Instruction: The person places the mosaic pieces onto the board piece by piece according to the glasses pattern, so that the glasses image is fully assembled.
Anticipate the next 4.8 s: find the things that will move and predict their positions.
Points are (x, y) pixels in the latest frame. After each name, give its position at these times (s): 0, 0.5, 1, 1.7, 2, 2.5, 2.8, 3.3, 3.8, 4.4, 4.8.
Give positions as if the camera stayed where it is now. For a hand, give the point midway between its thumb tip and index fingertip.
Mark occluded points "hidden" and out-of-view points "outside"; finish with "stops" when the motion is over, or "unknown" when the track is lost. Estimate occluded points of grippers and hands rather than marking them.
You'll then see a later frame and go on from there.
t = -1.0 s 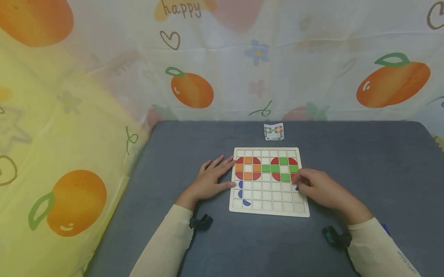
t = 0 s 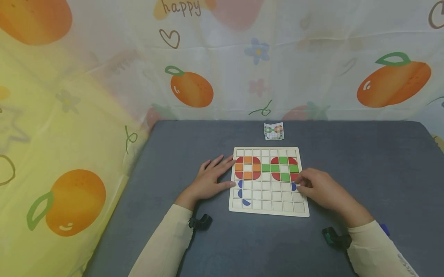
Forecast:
blue semicircle mosaic piece: hidden hidden (328, 206) (326, 205) (325, 201) (319, 195) (298, 198) (296, 198) stops
right hand: (292, 187) (292, 186) (318, 173) (320, 201) (320, 202) (313, 196) (296, 199) (291, 199) (295, 198) (298, 196) (332, 193)

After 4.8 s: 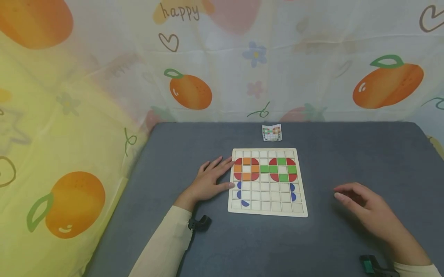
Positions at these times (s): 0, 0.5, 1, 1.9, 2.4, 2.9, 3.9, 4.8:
blue semicircle mosaic piece: (381, 228) (381, 228) (385, 230) (390, 232) (387, 230) (384, 228) (320, 215) (285, 206)
right hand: (329, 192) (366, 203) (365, 218) (385, 231) unknown

